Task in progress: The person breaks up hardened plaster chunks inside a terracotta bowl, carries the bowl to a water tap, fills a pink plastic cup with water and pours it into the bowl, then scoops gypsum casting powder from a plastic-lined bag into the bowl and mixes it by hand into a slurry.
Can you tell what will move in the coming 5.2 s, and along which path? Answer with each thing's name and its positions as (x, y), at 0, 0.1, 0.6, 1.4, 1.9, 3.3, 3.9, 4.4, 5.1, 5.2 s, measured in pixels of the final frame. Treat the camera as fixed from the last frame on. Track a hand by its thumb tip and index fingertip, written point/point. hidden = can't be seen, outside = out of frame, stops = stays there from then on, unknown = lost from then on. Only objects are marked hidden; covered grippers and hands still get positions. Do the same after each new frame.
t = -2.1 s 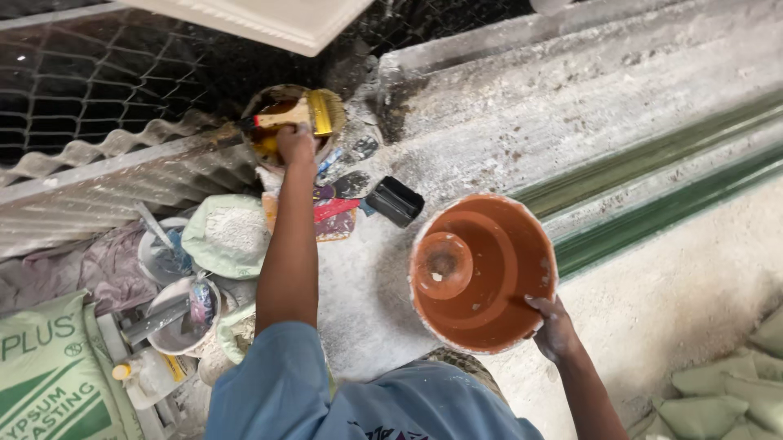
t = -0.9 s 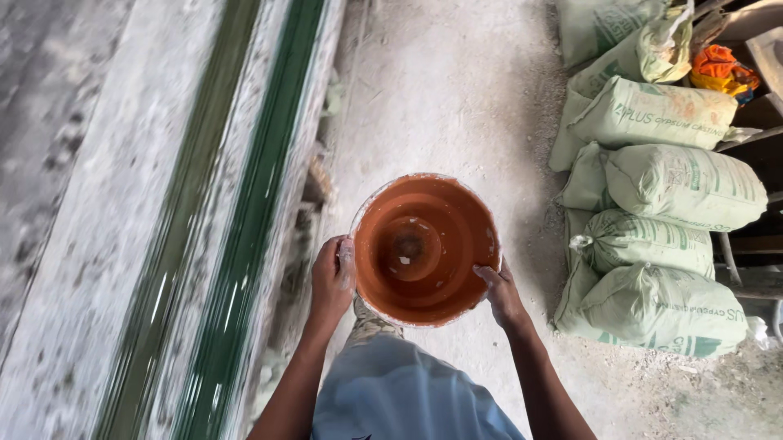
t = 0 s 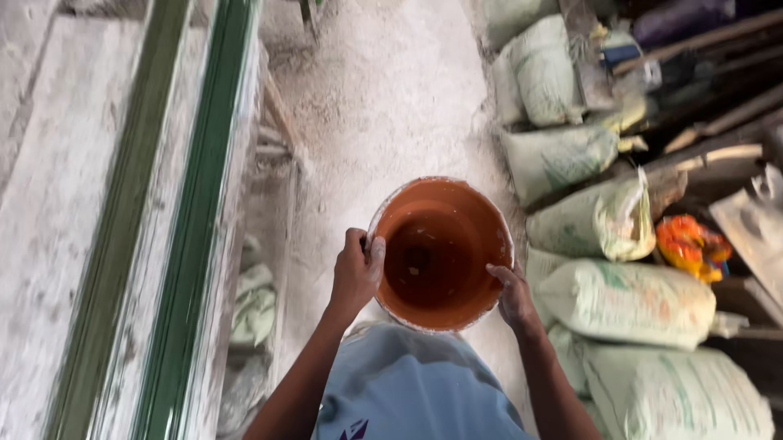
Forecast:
terracotta bowl: (439, 254) (441, 218) (441, 69) outside outside outside outside outside outside outside
left hand: (382, 238)/(368, 243) (380, 205)/(368, 210) (392, 48)/(380, 58) outside outside outside outside outside outside outside
right hand: (492, 267)/(486, 245) (495, 232)/(485, 214) (488, 82)/(492, 69) outside outside outside outside outside outside outside

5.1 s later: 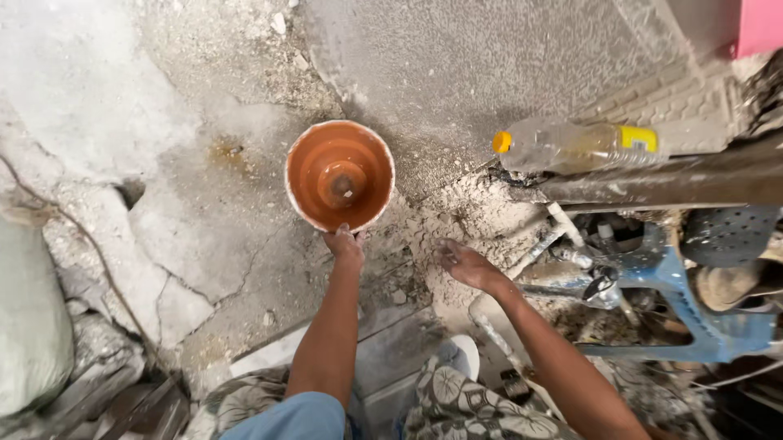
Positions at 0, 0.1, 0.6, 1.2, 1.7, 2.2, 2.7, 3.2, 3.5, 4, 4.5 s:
terracotta bowl: (340, 176) (333, 179) (394, 198) stops
pink plastic cup with handle: (760, 24) (760, 24) (734, 33) (355, 152) (506, 227) stops
metal tap handle: (599, 286) (599, 286) (599, 286) (599, 286) (522, 222) (516, 221) (519, 228) (524, 230) stops
left hand: (342, 211)/(319, 205) (338, 213)/(326, 207) (679, 13)/(682, 10) (357, 197)/(363, 202) (473, 248)/(461, 250) (472, 253)/(460, 261) (475, 256)/(461, 262) (469, 259)/(455, 266) (471, 258)/(456, 266) stops
right hand: (428, 255)/(430, 233) (416, 253)/(419, 229) (502, 303)/(491, 271) (522, 264)/(545, 236) (547, 234)/(554, 222) (559, 249)/(554, 226) (565, 254)/(561, 230) (572, 260)/(568, 234) stops

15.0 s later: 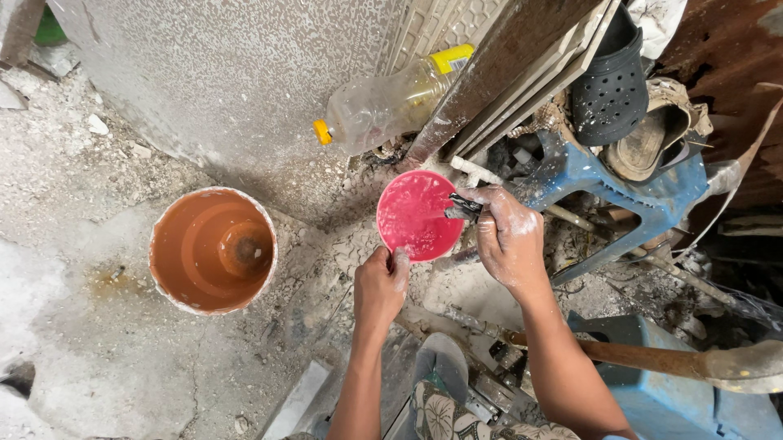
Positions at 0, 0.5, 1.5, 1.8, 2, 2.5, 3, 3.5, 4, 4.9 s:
pink plastic cup with handle: (421, 216) (421, 215) (422, 215) (424, 215) (425, 215) (429, 216) (430, 216) (363, 220) (236, 283) (196, 314)
metal tap handle: (466, 203) (468, 205) (469, 206) (471, 206) (471, 207) (471, 213) (497, 235) (519, 215) stops
left hand: (401, 248)/(399, 269) (401, 248)/(398, 267) (403, 247)/(401, 265) (403, 250)/(405, 269) (404, 249)/(405, 267) (409, 249)/(409, 267) (411, 249)/(413, 264) (352, 260)/(352, 279) (250, 321)/(259, 335) (225, 334)/(222, 349)
right hand: (487, 210)/(468, 192) (492, 212)/(468, 193) (493, 215)/(470, 195) (496, 216)/(472, 196) (498, 214)/(473, 195) (490, 209)/(472, 201) (508, 222)/(500, 237) (431, 280)/(426, 291) (286, 266)/(284, 262) (284, 271)/(282, 267)

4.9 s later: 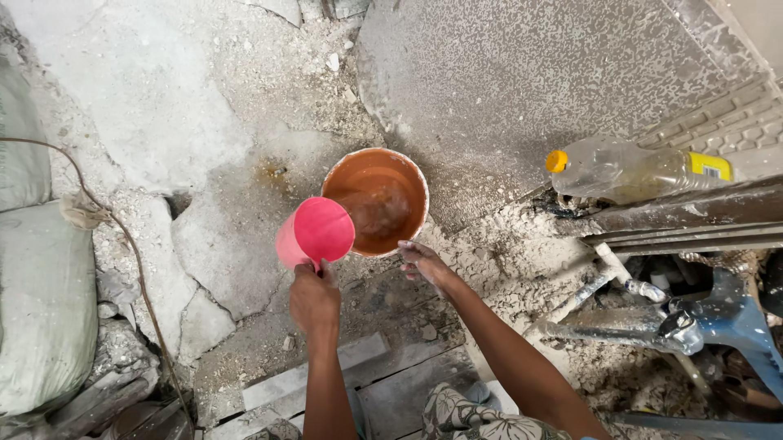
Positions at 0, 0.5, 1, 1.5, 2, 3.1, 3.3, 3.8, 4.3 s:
pink plastic cup with handle: (316, 233) (314, 214) (330, 204) (404, 168) (535, 263) (548, 263) (544, 262) (537, 262) (530, 261)
metal tap handle: (677, 324) (677, 324) (677, 324) (677, 324) (677, 324) (629, 281) stops
left hand: (326, 262)/(315, 271) (332, 247)/(319, 253) (354, 240)/(341, 239) (400, 216)/(387, 216) (502, 284)/(487, 290) (520, 294)/(503, 294) (517, 293)/(501, 290) (509, 288)/(497, 292) (502, 284)/(493, 290)
right hand: (394, 243)/(389, 240) (396, 256)/(394, 241) (424, 274)/(421, 268) (588, 341)/(583, 317) (613, 314)/(632, 287) (617, 270)/(625, 265) stops

